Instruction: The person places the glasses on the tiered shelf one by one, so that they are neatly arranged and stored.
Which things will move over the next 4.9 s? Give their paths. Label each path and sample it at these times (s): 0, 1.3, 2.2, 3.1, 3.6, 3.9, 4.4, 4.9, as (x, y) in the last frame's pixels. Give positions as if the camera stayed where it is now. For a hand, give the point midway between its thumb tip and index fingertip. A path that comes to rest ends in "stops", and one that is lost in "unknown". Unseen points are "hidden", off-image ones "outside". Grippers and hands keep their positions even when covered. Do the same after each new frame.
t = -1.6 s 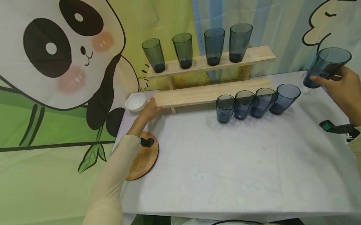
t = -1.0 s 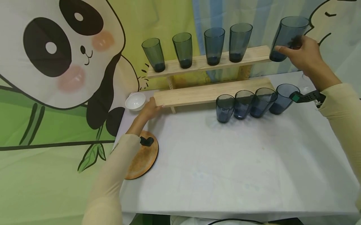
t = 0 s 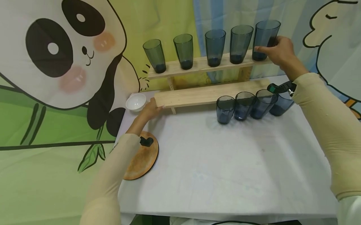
short blue glass: (281, 104) (281, 104) (281, 104) (285, 100) (287, 99) (291, 95) (299, 84) (289, 69)

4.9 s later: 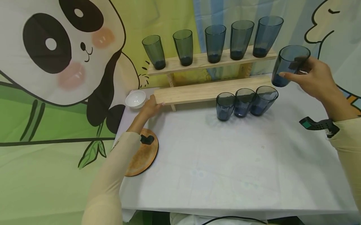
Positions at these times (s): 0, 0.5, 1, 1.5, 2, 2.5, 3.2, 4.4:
short blue glass: (289, 66) (241, 64) (197, 72) (174, 80) (163, 83) (160, 85) stops
right hand: (287, 67) (239, 64) (196, 71) (173, 78) (161, 81) (158, 83) (171, 75) (266, 96)

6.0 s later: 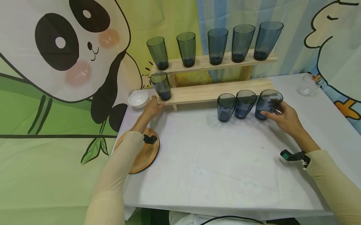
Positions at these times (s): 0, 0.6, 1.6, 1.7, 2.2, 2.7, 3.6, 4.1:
short blue glass: (268, 104) (278, 83) (207, 71) (203, 73) (191, 80) (187, 83) stops
right hand: (267, 105) (276, 82) (205, 71) (201, 73) (189, 80) (186, 82) (192, 77) (214, 72)

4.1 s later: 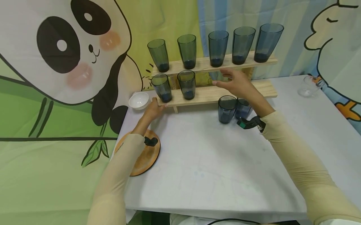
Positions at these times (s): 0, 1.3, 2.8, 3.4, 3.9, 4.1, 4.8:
short blue glass: (243, 109) (243, 109) (247, 105) (250, 95) (243, 80) (236, 76) (213, 80)
right hand: (215, 74) (245, 103) (244, 106) (248, 97) (240, 79) (232, 76) (210, 79)

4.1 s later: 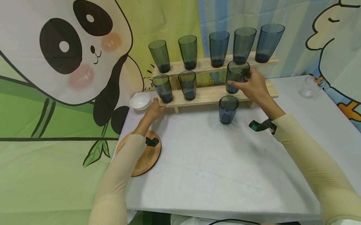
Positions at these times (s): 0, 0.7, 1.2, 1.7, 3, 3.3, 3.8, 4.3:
short blue glass: (236, 76) (214, 80) (211, 83) stops
right hand: (233, 76) (210, 79) (210, 78) (212, 77) (228, 111) stops

